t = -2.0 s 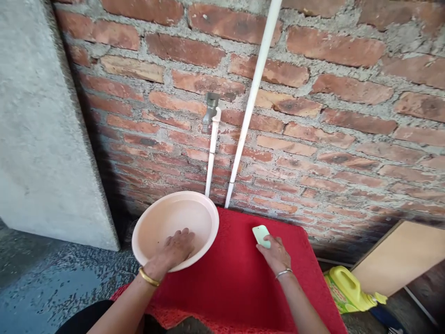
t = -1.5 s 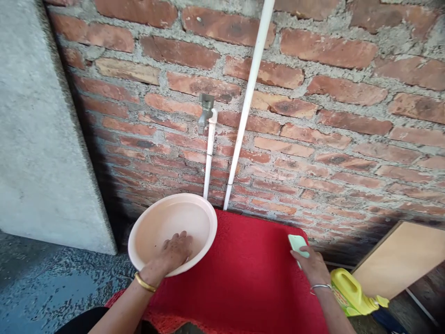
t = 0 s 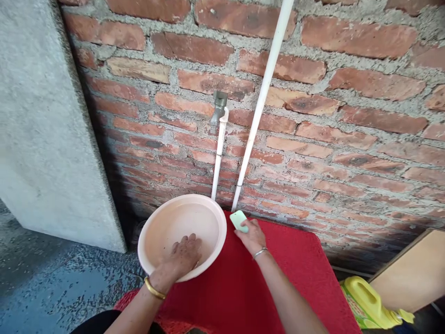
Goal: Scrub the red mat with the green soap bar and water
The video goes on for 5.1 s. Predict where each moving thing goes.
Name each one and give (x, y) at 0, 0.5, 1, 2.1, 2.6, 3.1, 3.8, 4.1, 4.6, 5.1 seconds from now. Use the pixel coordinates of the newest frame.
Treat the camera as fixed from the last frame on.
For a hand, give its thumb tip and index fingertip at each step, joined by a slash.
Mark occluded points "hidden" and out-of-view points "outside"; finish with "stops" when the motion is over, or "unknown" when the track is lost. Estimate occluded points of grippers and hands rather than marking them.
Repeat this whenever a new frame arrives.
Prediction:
light green soap bar: (239, 222) (288, 228) hidden (349, 284) (253, 252) (246, 250) (314, 275) (239, 268) (296, 283) (304, 298)
right hand: (238, 230)/(241, 228) (286, 234)/(289, 234) unknown

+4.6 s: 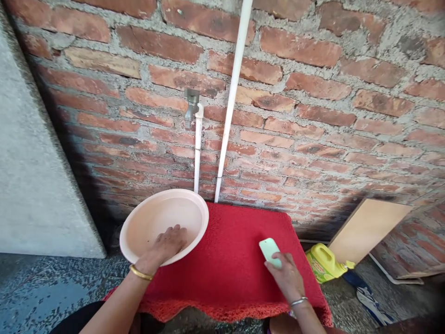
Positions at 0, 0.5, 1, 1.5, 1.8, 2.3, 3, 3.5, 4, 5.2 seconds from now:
light green soap bar: (270, 253) (276, 263) (256, 273) (287, 280) (185, 284) (266, 282) (209, 269) (257, 259) hidden hidden
right hand: (269, 262)/(270, 259) (272, 272)/(276, 269) (256, 288)/(256, 281) (286, 300)/(282, 292) (187, 303)/(188, 291) (266, 296)/(266, 291) (211, 287)/(212, 277) (258, 271)/(258, 265) unknown

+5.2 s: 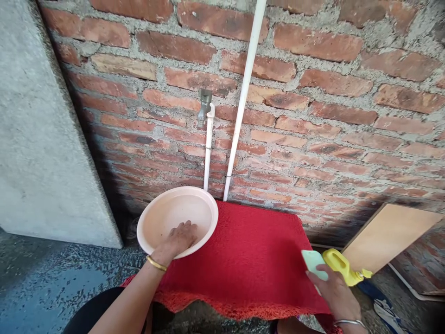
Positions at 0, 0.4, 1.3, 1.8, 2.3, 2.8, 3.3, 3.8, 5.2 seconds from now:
light green soap bar: hidden (221, 243) (286, 243) (228, 233) (319, 253) (238, 227) (261, 226) (302, 236) (294, 230)

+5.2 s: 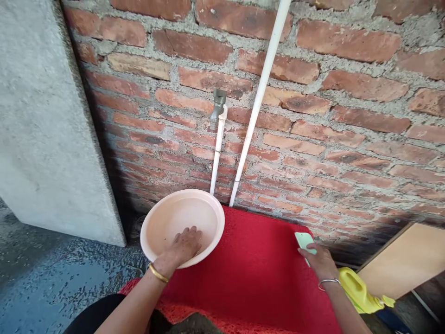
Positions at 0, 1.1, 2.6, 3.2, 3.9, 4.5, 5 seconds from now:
light green soap bar: (305, 244) (319, 237) (318, 248) (228, 230) (330, 265) (227, 243) (316, 267)
right hand: (301, 246)/(306, 249) (315, 239)/(319, 242) (305, 247)/(309, 249) (225, 242)/(228, 237) (324, 266)/(328, 270) (224, 255)/(228, 250) (313, 273)/(316, 274)

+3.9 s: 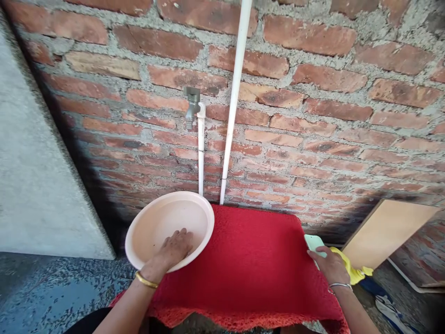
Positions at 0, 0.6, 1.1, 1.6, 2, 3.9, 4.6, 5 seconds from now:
light green soap bar: (316, 247) (219, 240) (304, 250) (251, 254) (240, 259) (242, 260) (308, 266) (262, 279)
right hand: (311, 248)/(314, 251) (217, 252)/(220, 246) (301, 256)/(304, 256) (250, 267)/(252, 261) (240, 274)/(241, 266) (243, 278)/(244, 267) (303, 273)/(306, 271) (268, 298)/(264, 287)

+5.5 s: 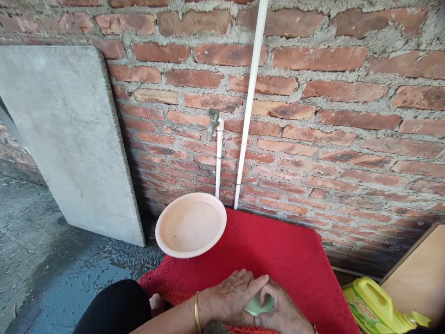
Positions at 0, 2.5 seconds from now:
light green soap bar: (259, 304) (231, 243)
left hand: (257, 329)/(267, 277) (235, 250)/(229, 240)

